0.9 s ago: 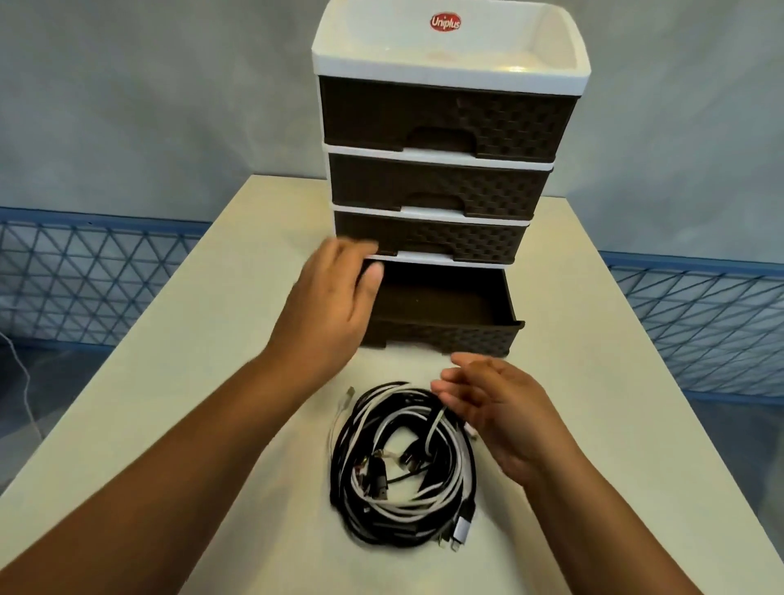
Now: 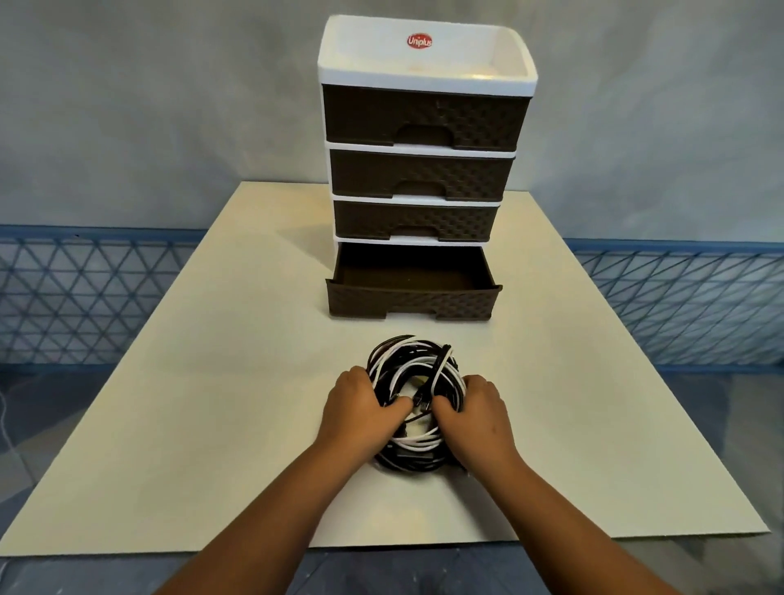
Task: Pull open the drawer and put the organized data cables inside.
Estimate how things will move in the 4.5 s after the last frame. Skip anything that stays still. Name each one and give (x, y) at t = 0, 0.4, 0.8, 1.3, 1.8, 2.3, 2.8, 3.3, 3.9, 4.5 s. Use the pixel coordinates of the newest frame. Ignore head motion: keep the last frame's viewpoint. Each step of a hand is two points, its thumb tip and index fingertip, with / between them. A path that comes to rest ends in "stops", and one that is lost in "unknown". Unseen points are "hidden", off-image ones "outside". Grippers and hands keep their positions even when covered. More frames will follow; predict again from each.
coiled bundle of black and white cables: (415, 402) (418, 379) (428, 253) (431, 253) (426, 249) (421, 245) (429, 214) (429, 214) (429, 214) hidden
brown woven-pattern plastic drawer: (413, 298) (413, 298) (413, 298) (413, 298) (413, 298) (413, 298) (413, 298) (420, 285) (415, 265) (411, 261)
left hand: (407, 396)/(374, 390) (408, 377)/(381, 362) (420, 252)/(406, 255) (425, 255)/(413, 279) (405, 262)/(408, 278) (389, 254)/(372, 270) (365, 278)/(327, 256) (363, 284)/(343, 267) (361, 257)/(332, 238) (361, 253)/(340, 236)
right hand: (435, 397)/(447, 407) (442, 374)/(453, 364) (444, 251)/(441, 256) (434, 258)/(430, 273) (423, 252)/(418, 264) (421, 277)/(433, 264) (471, 289)/(495, 261) (474, 273)/(486, 264) (464, 254)/(488, 229) (464, 255)/(478, 233)

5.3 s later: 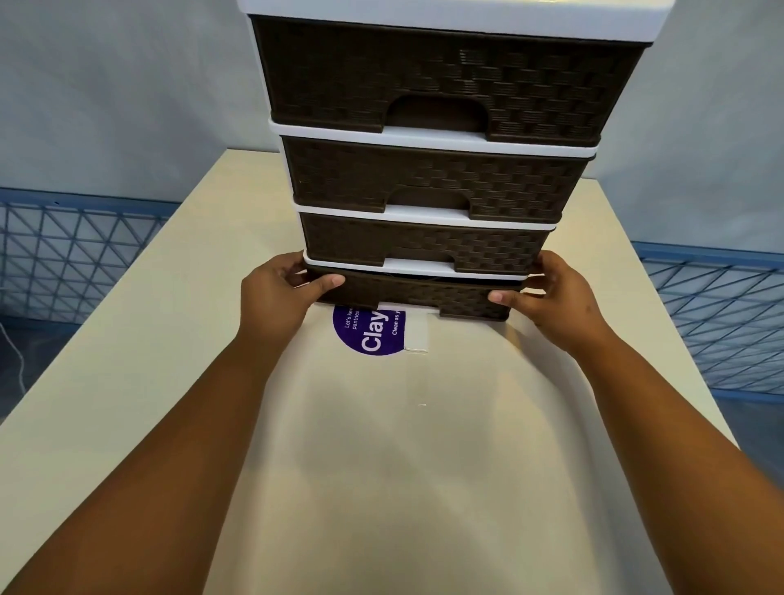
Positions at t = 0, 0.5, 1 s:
left hand: (339, 275)/(317, 252) (336, 271)/(311, 253) (313, 255)/(274, 230)
right hand: (492, 288)/(517, 252) (491, 281)/(513, 254) (529, 294)/(562, 255)

